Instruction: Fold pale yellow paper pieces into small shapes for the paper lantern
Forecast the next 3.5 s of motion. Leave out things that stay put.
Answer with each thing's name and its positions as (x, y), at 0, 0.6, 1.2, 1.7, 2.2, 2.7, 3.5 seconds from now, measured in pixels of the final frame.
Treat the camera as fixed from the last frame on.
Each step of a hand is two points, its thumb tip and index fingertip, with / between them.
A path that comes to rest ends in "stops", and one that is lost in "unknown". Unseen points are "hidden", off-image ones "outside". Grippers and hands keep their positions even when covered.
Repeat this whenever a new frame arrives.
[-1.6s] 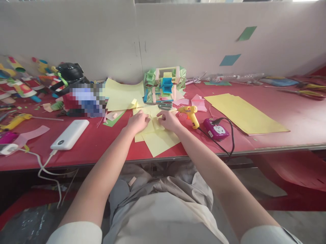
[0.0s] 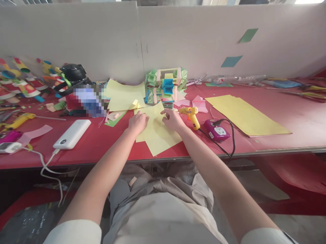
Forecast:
long white charging cable: (44, 165) (44, 165) (44, 165) (44, 165) (53, 181) (51, 184) (54, 182)
left hand: (148, 117)/(146, 119) (123, 107)/(106, 98) (115, 107)/(96, 102) (111, 112)/(100, 98) (66, 150)/(57, 155) (59, 151)/(57, 152) (65, 150)/(61, 151)
right hand: (165, 120)/(160, 115) (167, 112)/(165, 104) (165, 113)/(163, 107) (164, 113)/(162, 108) (162, 114)/(161, 110) stops

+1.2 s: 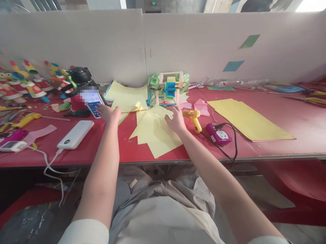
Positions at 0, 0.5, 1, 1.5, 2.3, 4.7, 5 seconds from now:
long white charging cable: (48, 164) (48, 164) (55, 180) (53, 183) (55, 182) (49, 172) (46, 169)
left hand: (118, 109)/(100, 104) (114, 114)/(105, 100) (69, 150)/(60, 154) (63, 151)/(60, 152) (68, 150)/(64, 151) (64, 126)/(54, 129) (56, 124)/(53, 122)
right hand: (167, 116)/(165, 109) (166, 116)/(164, 111) (164, 116)/(163, 112) (164, 117)/(162, 114) (164, 117)/(162, 114) (163, 118)/(160, 118) (152, 119)/(150, 120)

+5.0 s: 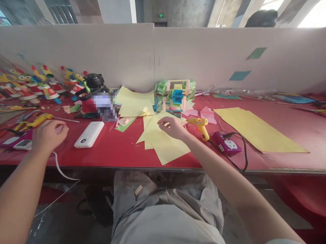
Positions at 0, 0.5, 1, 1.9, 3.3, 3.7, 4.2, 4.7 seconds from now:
white power bank: (90, 134) (91, 133) (91, 139) (107, 136) (92, 145) (81, 142) stops
long white charging cable: (60, 170) (32, 171) stops
left hand: (69, 126)/(66, 124) (98, 137)/(84, 134) (77, 146)/(95, 136) (102, 138)/(115, 132) (90, 154)/(90, 140) (109, 124)/(106, 117) (107, 121)/(106, 123) (108, 124)/(108, 126)
right hand: (160, 126)/(158, 125) (135, 129)/(133, 130) (114, 130)/(113, 124) (120, 151)/(121, 149) (122, 118)/(122, 114) (113, 119)/(111, 114) (113, 108)/(110, 108) (119, 108)/(118, 108)

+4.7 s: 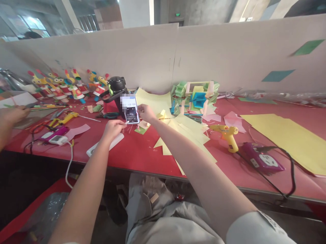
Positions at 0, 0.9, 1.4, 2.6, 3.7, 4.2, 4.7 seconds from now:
smartphone: (130, 109) (140, 107) (137, 107) (142, 126) (137, 126) (138, 138) (132, 132)
white power bank: (105, 144) (105, 144) (105, 144) (108, 144) (126, 140) (129, 141) (121, 132)
left hand: (127, 126)/(127, 127) (131, 124)/(130, 127) (131, 126)/(130, 128) (107, 151)/(112, 135) (134, 145)/(119, 136) (133, 155)/(127, 140) (117, 140)/(117, 135)
right hand: (137, 110)/(137, 110) (145, 110)/(146, 110) (143, 110)/(143, 111) (148, 127)/(146, 125) (145, 126)/(143, 124) (145, 137)/(143, 136) (137, 134)/(136, 132)

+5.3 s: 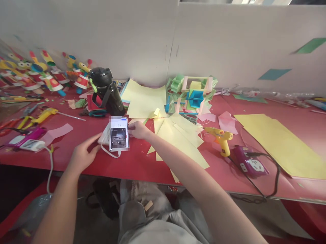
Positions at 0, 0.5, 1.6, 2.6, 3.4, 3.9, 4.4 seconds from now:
pale yellow folded paper: (162, 134) hidden hidden (166, 136) (165, 125) (171, 121) (171, 119)
smartphone: (119, 133) (117, 134) (109, 135) stops
white power bank: (107, 134) (105, 135) (117, 123) stops
left hand: (100, 145)/(101, 134) (115, 154)/(108, 147) (109, 153)/(102, 149) (175, 140)/(172, 130) (174, 121)/(167, 122) (172, 119)/(167, 121) (174, 122)/(168, 120)
right hand: (127, 132)/(124, 133) (126, 131)/(121, 131) (120, 133)/(115, 130) (183, 141)/(183, 136) (179, 128)/(178, 125) (182, 125)/(181, 126) (186, 122)/(182, 121)

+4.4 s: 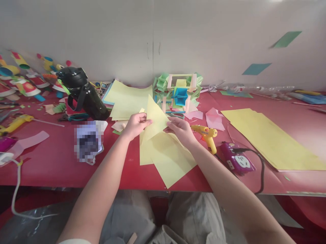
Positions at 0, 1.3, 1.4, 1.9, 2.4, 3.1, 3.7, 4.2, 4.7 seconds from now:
pale yellow folded paper: (156, 119) (154, 116) (155, 118) (160, 131) (157, 125) (161, 136) (161, 138) (161, 138) (163, 134)
left hand: (156, 122)/(151, 121) (151, 119)/(149, 113) (154, 122)/(151, 115) (144, 126)/(151, 128) (159, 130)/(157, 118) (165, 127)/(161, 116) (166, 128)/(161, 119) (166, 127)/(161, 119) (163, 120)/(159, 124)
right hand: (167, 121)/(165, 120) (167, 123)/(173, 128) (167, 123)/(168, 125) (172, 123)/(167, 121) (169, 118)/(166, 116) (168, 119)/(170, 127) (168, 120)/(170, 126) (169, 120)/(170, 128) (172, 117)/(173, 126)

